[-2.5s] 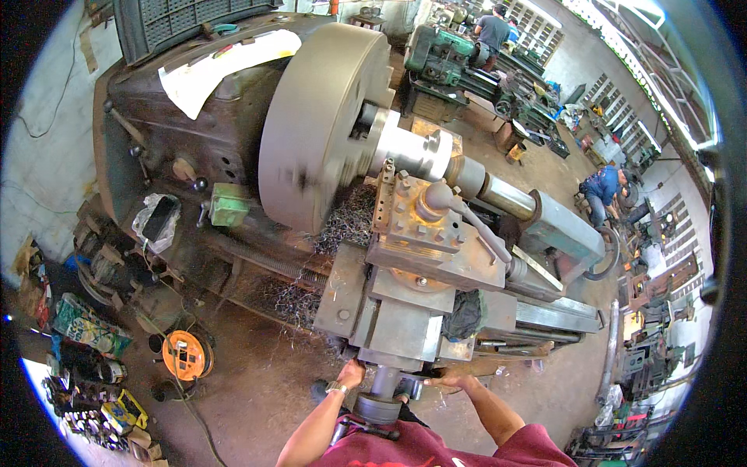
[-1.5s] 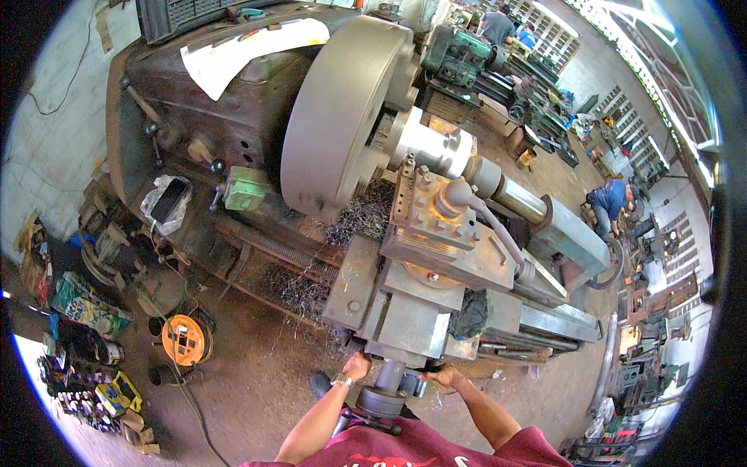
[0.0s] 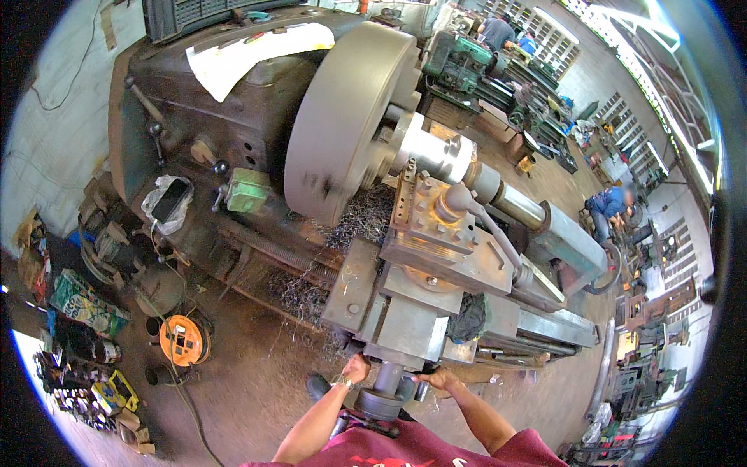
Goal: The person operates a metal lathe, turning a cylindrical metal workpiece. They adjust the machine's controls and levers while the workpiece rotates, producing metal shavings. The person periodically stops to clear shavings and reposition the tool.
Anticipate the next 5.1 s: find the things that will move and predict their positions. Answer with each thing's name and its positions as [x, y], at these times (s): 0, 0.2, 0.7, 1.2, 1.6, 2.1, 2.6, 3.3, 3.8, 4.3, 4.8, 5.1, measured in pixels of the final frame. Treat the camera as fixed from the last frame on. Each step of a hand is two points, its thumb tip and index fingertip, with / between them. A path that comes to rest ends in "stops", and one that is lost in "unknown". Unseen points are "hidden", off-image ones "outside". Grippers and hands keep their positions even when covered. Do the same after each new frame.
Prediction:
cross-slide crank handle with round dial: [373, 416] [373, 416] [373, 416] [376, 415] [381, 411] [384, 404] [382, 409] [379, 413] [376, 415] [347, 410] stops
left hand: [368, 363]/[365, 361] [366, 363]/[364, 363] [365, 359]/[355, 359] [395, 408]/[363, 380] [401, 405]/[367, 380] [402, 405]/[371, 381] [402, 405]/[370, 382] [397, 405]/[367, 379] [388, 402]/[352, 374] [331, 429]/[312, 415] [333, 415]/[325, 420] [331, 418]/[326, 421]
right hand: [412, 381]/[421, 370] [412, 380]/[420, 369] [422, 382]/[427, 375] [410, 382]/[418, 372] [413, 381]/[428, 374] [427, 383]/[428, 375] [416, 383]/[424, 375] [415, 386]/[420, 375] [408, 379]/[417, 371] [405, 379]/[413, 376] [409, 377]/[420, 371] [412, 378]/[426, 376]

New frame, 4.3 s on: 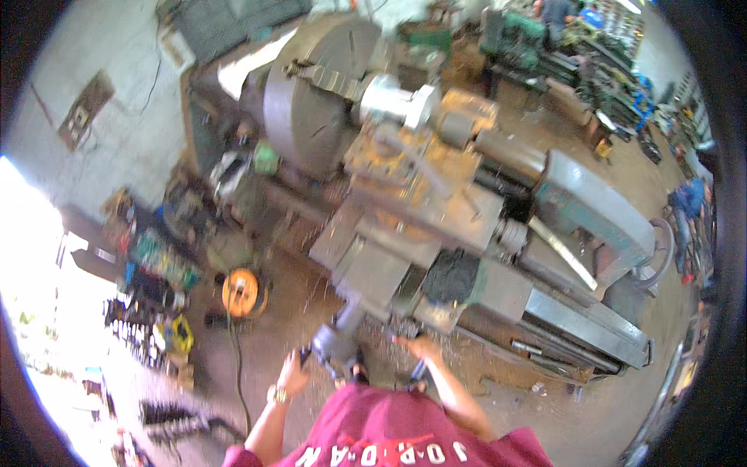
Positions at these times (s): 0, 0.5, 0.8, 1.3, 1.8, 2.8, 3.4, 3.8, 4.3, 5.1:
cross-slide crank handle with round dial: [328, 354] [341, 357] [351, 366] [333, 366] [321, 369] [324, 368] [323, 364] [323, 362] stops
dark carriage handwheel: [403, 334] [407, 335] [416, 340] [407, 346] [407, 350] [408, 354] [405, 351] [406, 350] [406, 350] [412, 348]
left hand: [309, 367]/[299, 350] [316, 355]/[309, 359] [324, 365]/[320, 368] [348, 391]/[341, 397] [329, 368]/[321, 372] [344, 380]/[339, 384] [344, 380]/[338, 385] [343, 380]/[338, 385] [334, 377]/[330, 383] [335, 370]/[328, 373]
right hand: [395, 341]/[415, 346] [399, 340]/[421, 342] [401, 342]/[425, 349] [396, 345]/[422, 347] [391, 346]/[418, 351] [411, 361]/[422, 353] [409, 358]/[421, 353] [409, 358]/[419, 352] [409, 359]/[418, 353] [418, 385]/[426, 370]

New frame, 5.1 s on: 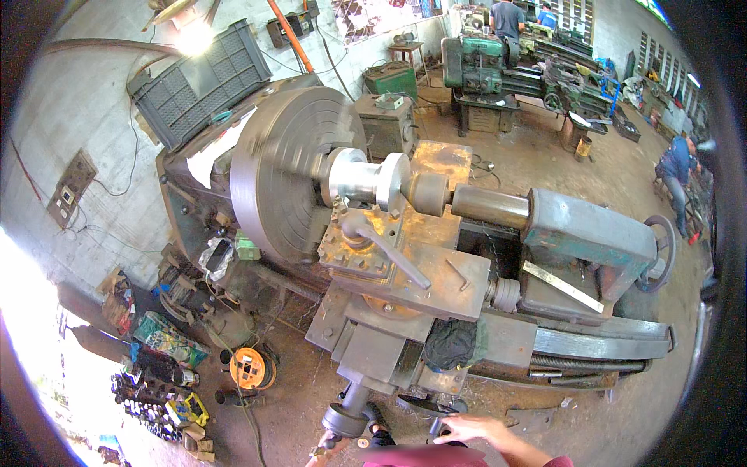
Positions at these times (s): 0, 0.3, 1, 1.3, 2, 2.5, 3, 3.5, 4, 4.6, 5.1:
left hand: [351, 440]/[345, 443] [372, 449]/[363, 450] [310, 432]/[306, 435] [323, 430]/[317, 431] [362, 443]/[350, 443] [364, 445]/[354, 441] [350, 435]/[350, 439] [348, 437]/[336, 435] [337, 434]/[321, 432] [357, 446]/[324, 433] [351, 449]/[321, 431]
right hand: [435, 445]/[442, 428] [572, 212]/[573, 205] [565, 189]/[572, 194] stops

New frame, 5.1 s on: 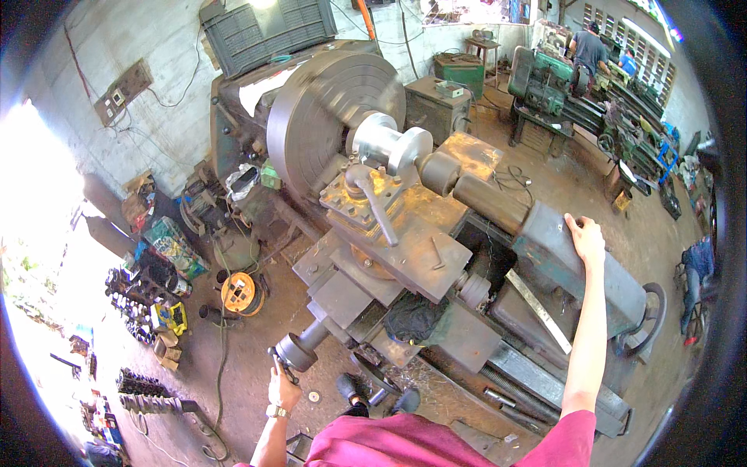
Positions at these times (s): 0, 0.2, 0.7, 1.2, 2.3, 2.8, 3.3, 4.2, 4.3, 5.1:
left hand: [294, 386]/[275, 359] [292, 386]/[277, 361] [289, 380]/[284, 364] [275, 379]/[281, 371] [268, 360]/[272, 348] [267, 360]/[278, 354] [274, 358]/[275, 353] [273, 348]/[271, 356] [273, 348]/[271, 355] [292, 379]/[278, 354]

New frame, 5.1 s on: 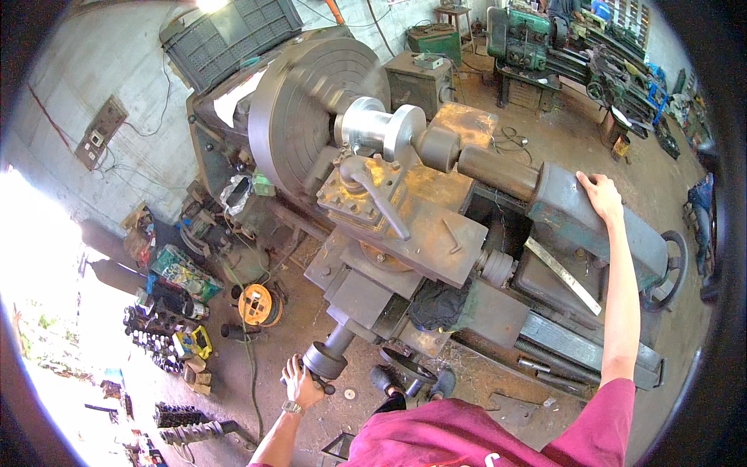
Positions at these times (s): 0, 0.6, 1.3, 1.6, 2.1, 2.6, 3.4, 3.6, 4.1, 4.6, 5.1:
left hand: [325, 386]/[306, 364] [324, 379]/[310, 361] [326, 380]/[316, 368] [317, 373]/[311, 365] [314, 370]/[310, 360] [311, 370]/[306, 362] [305, 370]/[315, 368] [302, 367]/[316, 368] [312, 373]/[297, 367] [335, 385]/[297, 368] [334, 388]/[303, 368]

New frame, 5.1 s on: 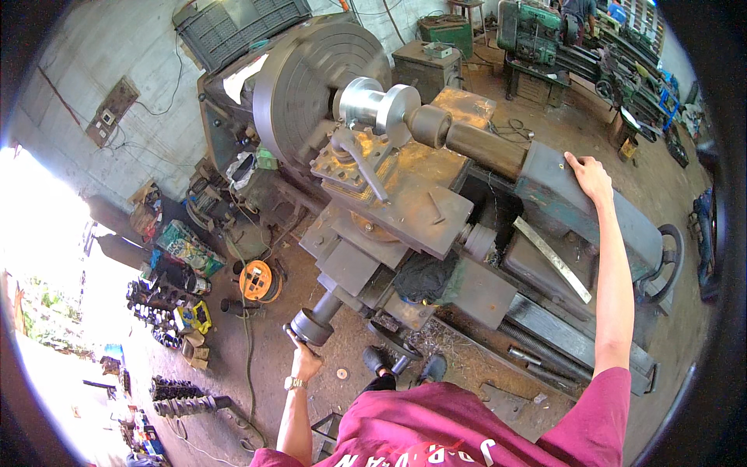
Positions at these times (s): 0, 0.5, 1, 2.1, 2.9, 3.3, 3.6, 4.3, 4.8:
left hand: [322, 359]/[293, 337] [321, 371]/[289, 344] [311, 360]/[292, 334] [306, 362]/[298, 344] [293, 359]/[301, 346] [288, 349]/[297, 339] [287, 346]/[294, 336] [292, 340]/[294, 334] [306, 351]/[287, 322]

